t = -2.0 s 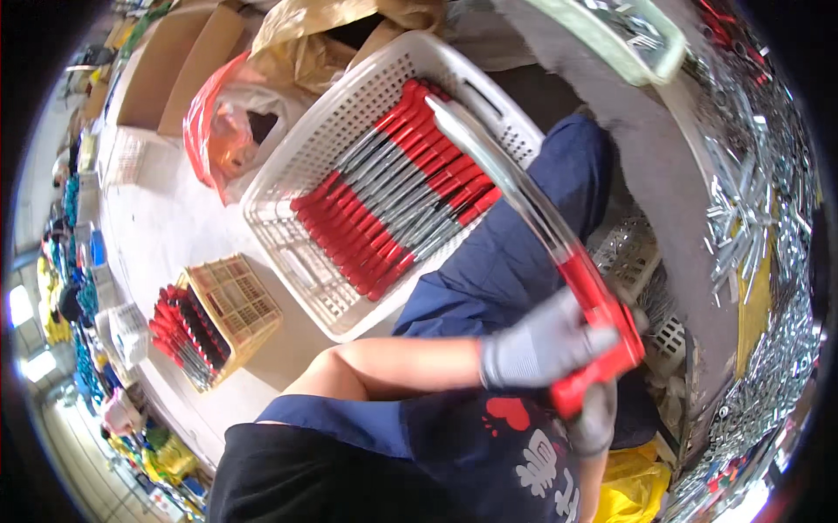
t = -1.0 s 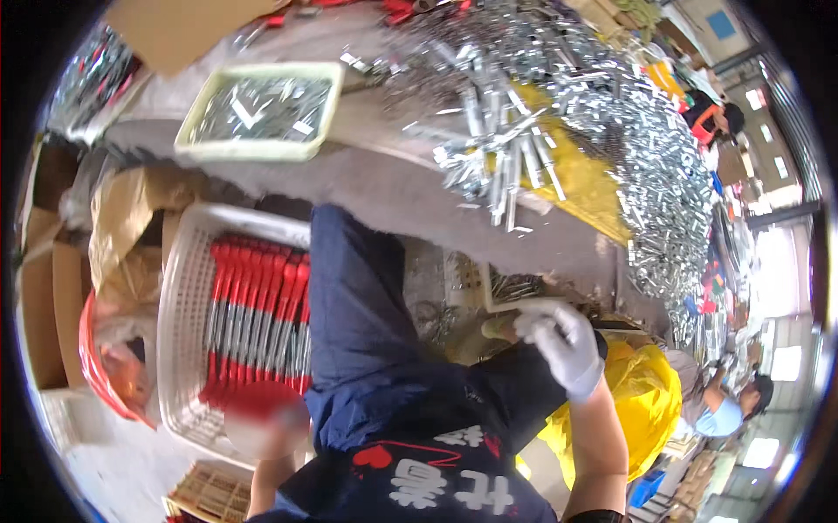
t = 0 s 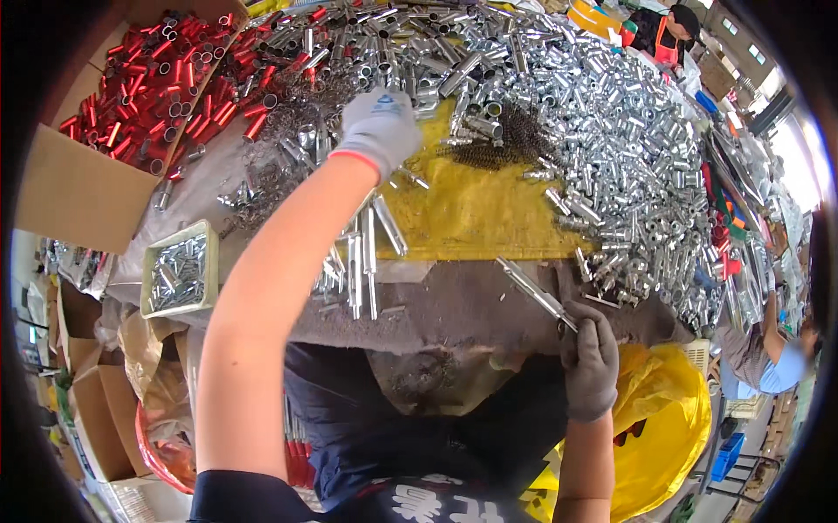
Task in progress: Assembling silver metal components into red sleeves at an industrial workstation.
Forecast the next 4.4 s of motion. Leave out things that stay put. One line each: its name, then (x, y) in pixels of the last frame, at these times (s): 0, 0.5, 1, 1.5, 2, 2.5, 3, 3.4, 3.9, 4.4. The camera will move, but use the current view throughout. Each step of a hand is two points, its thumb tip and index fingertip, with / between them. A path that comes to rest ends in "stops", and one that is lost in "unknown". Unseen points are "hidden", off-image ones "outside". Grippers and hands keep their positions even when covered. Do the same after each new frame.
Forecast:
slotted silver plunger rod: (534, 292) (574, 228) (534, 165) (525, 170) (445, 376) (456, 439) hidden hidden hidden (371, 386)
silver metal tube: hidden (460, 327) (427, 279) (414, 307) (370, 345) (435, 423) (409, 399) (390, 378) (337, 390) (291, 366)
short silver cylinder sleeve: hidden (504, 300) (454, 229) (439, 213) stops
left hand: (407, 126)/(394, 114) (469, 321)/(472, 318) (438, 269)/(448, 275) (428, 319)/(430, 303) (365, 343)/(362, 314) (443, 434)/(429, 423) (431, 413)/(415, 394) (404, 395)/(392, 374) (308, 370)/(358, 383) (263, 338)/(289, 351)
right hand: (588, 318)/(570, 307) (578, 262)/(559, 244) (551, 188)/(510, 194) (495, 195)/(501, 212) (461, 405)/(459, 375) (549, 420)/(501, 453) (427, 380)/(411, 409) (357, 322)/(369, 324) (460, 174)/(461, 151) (457, 405)/(447, 382)

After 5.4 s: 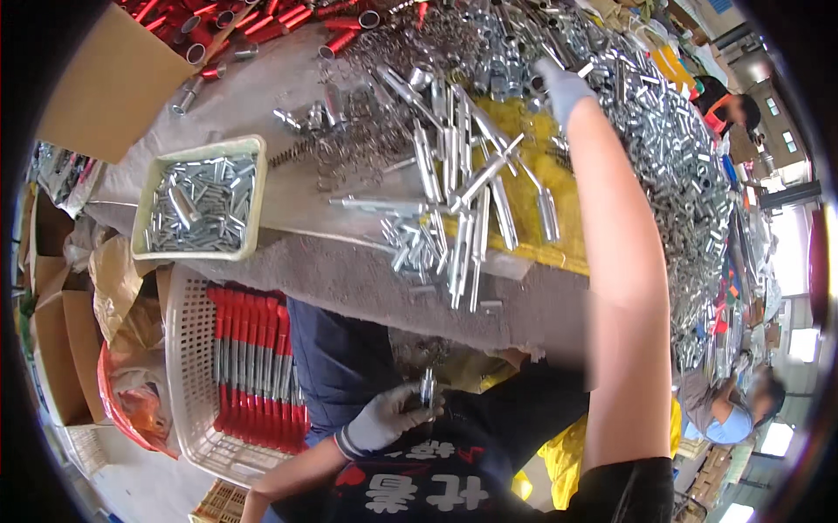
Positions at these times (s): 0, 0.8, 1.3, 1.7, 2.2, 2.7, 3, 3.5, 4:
silver metal tube: (427, 405) (466, 439) hidden hidden hidden hidden hidden hidden hidden
silver outer barrel: hidden (494, 399) (445, 406) (447, 417) (445, 426) (440, 397) (433, 379) (461, 402) (476, 434)
red metal sleeve: hidden hidden hidden hidden hidden hidden (354, 36) (544, 334) (530, 445)
left hand: (428, 412)/(437, 391) (459, 454)/(472, 429) (448, 392)/(453, 382) (449, 394)/(460, 386) (456, 401)/(464, 385) (448, 412)/(445, 364) (433, 395)/(444, 389) (456, 412)/(466, 408) (466, 448)/(470, 428)
right hand: (537, 64)/(545, 77) (493, 397)/(490, 376) (478, 376)/(489, 370) (511, 321)/(497, 303) (461, 423)/(460, 417) (447, 384)/(450, 363) (326, 63)/(340, 52) (544, 340)/(560, 313) (514, 459)/(526, 437)

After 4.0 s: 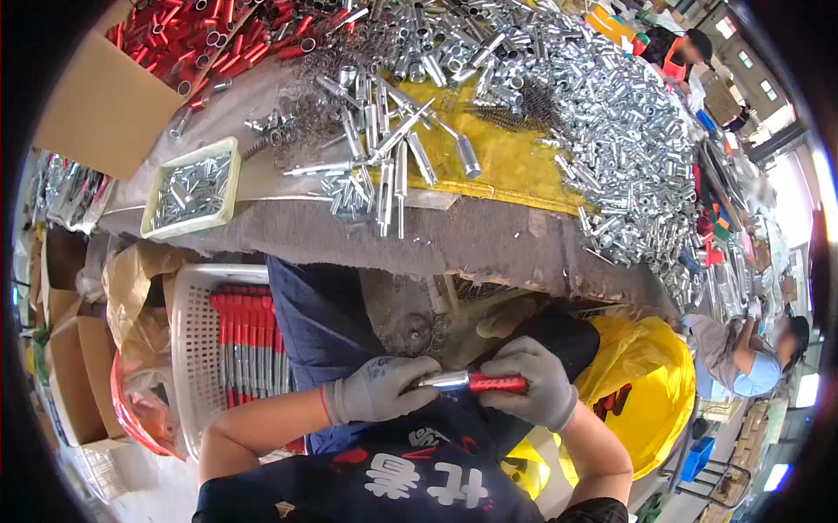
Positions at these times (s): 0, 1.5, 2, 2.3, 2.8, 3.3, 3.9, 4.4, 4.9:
silver outer barrel: (443, 382) (413, 395) (410, 410) (415, 400) (381, 353) (392, 368) (388, 365) (426, 365) hidden
red metal sleeve: (496, 383) (437, 377) (430, 398) (428, 390) (392, 330) (405, 343) (406, 345) (464, 367) (467, 378)
long dark coil spring: hidden hidden hidden hidden hidden (560, 172) (536, 208) (503, 369) (476, 388)
left hand: (433, 396)/(437, 376) (410, 403)/(420, 404) (422, 414)/(423, 389) (440, 406)/(431, 382) (415, 359)/(407, 347) (425, 376)/(417, 365) (422, 371)/(414, 361) (444, 375)/(447, 360) (472, 384)/(478, 376)
right hand: (483, 402)/(487, 372) (424, 368)/(436, 364) (430, 375)/(437, 380) (437, 368)/(429, 365) (499, 122)/(504, 111) (558, 177)/(562, 165) (549, 231)/(545, 220) (509, 377)/(512, 369) (609, 388)/(598, 396)

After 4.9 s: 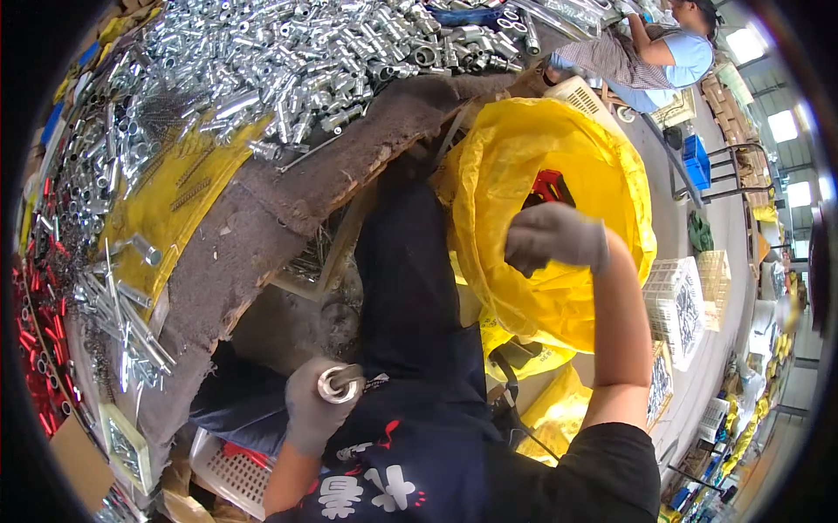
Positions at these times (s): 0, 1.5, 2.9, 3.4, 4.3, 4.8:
silver outer barrel: hidden hidden (315, 508) (260, 488) (277, 486) (249, 464)
red metal sleeve: (339, 383) (312, 391) (314, 510) (291, 463) (288, 477) (288, 445)
long dark coil spring: (356, 382) (313, 358) hidden hidden hidden hidden
red pistol-grip handle: hidden (452, 372) (279, 467) (320, 435) (304, 458) (332, 425)
left hand: (352, 380)/(344, 374) (344, 397)/(327, 361) outside/(340, 522) (278, 470)/(264, 468) (288, 490)/(275, 484) (271, 454)/(260, 440)
right hand: (509, 240)/(507, 255) (431, 372)/(435, 348) (324, 501)/(315, 515) (336, 463)/(308, 434) (318, 478)/(306, 462) (340, 446)/(325, 430)

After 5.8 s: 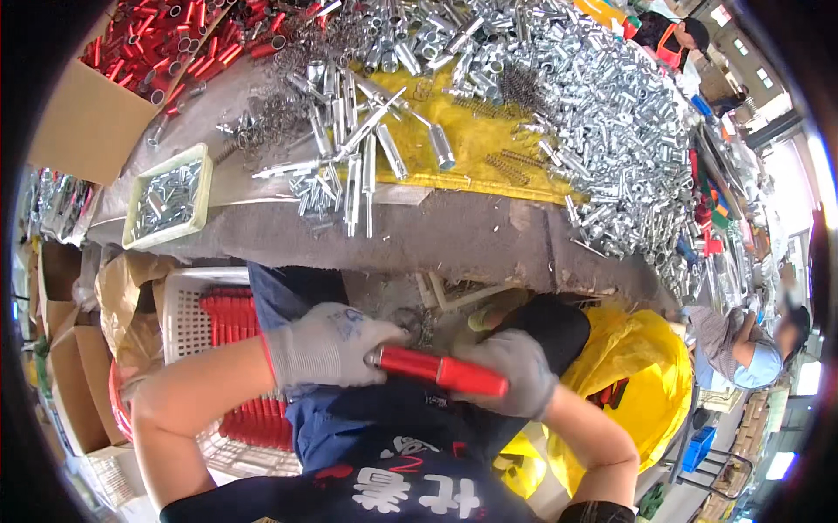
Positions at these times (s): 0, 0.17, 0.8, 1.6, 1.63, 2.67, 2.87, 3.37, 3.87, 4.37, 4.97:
silver outer barrel: (367, 356) (327, 306) (403, 229) (446, 264) (444, 266) (425, 277) (436, 272) (401, 317) (375, 404) stops
red metal sleeve: (410, 363) (406, 336) (390, 295) hidden hidden hidden hidden hidden hidden hidden hidden
red pistol-grip handle: (473, 378) (464, 354) (383, 324) (348, 278) (348, 278) (355, 274) (359, 269) (304, 319) (252, 394) (256, 393) (260, 389)
small silver nozzle: hidden hidden hidden (490, 230) (489, 232) (455, 254) (468, 251) (448, 295) (434, 388) (437, 387) hidden
silver threaded collar: hidden hidden hidden hidden hidden hidden hidden (526, 290) (407, 396) stops
left hand: (376, 366)/(380, 354) (370, 328)/(375, 317) (385, 214)/(430, 227) (457, 286)/(444, 218) (455, 290)/(441, 218) (435, 298)/(442, 245) (443, 298)/(442, 240) (413, 340)/(424, 289) (383, 423)/(395, 380) (387, 419)/(401, 378) (387, 419)/(404, 379)
right hand: (460, 389)/(453, 351) (444, 382)/(449, 335) (534, 141)/(527, 128) (500, 232)/(494, 222) (498, 235)/(490, 225) (600, 120)/(603, 127) (622, 97)/(638, 107) (513, 321)/(513, 273) (410, 408)/(401, 363) (427, 395)/(422, 369) (425, 411)/(415, 385)

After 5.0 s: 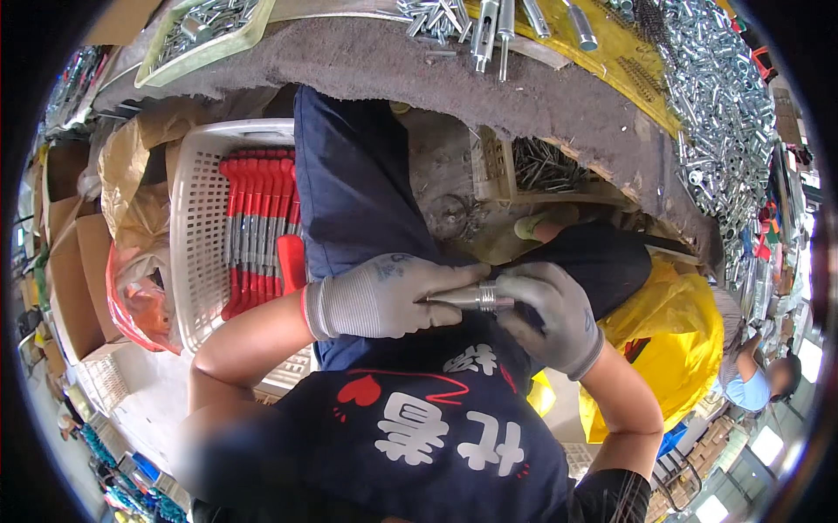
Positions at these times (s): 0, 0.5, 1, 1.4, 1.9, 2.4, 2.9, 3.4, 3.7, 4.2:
silver outer barrel: (452, 298) (459, 282) (484, 319) (482, 259) (427, 198) (472, 213) (484, 254) hidden hidden hidden
red metal sleeve: hidden (333, 281) hidden hidden hidden (515, 249) (496, 272) hidden hidden hidden
red pistol-grip handle: (292, 263) (279, 252) (313, 252) (338, 215) (484, 276) (551, 306) (518, 295) (492, 250) (497, 250) (510, 249)
silver threaded collar: (496, 298) (502, 283) (539, 317) (541, 249) (465, 160) hidden hidden hidden hidden hidden
left hand: (457, 319)/(486, 271) (463, 312)/(495, 261) (481, 341)/(522, 281) (500, 288)/(494, 247) (462, 230)/(452, 179) (433, 150)/(444, 153) (473, 234)/(479, 238) (487, 224)/(488, 220) (495, 228)/(491, 219) (504, 226)/(505, 204)
right hand: (507, 316)/(509, 281) (510, 277)/(512, 269) (520, 340)/(533, 284) (609, 348)/(594, 139) (492, 312)/(513, 174) (564, 284)/(546, 262) (509, 279)/(515, 269) (472, 259)/(481, 235) (462, 260)/(464, 249) (517, 241)/(503, 214)

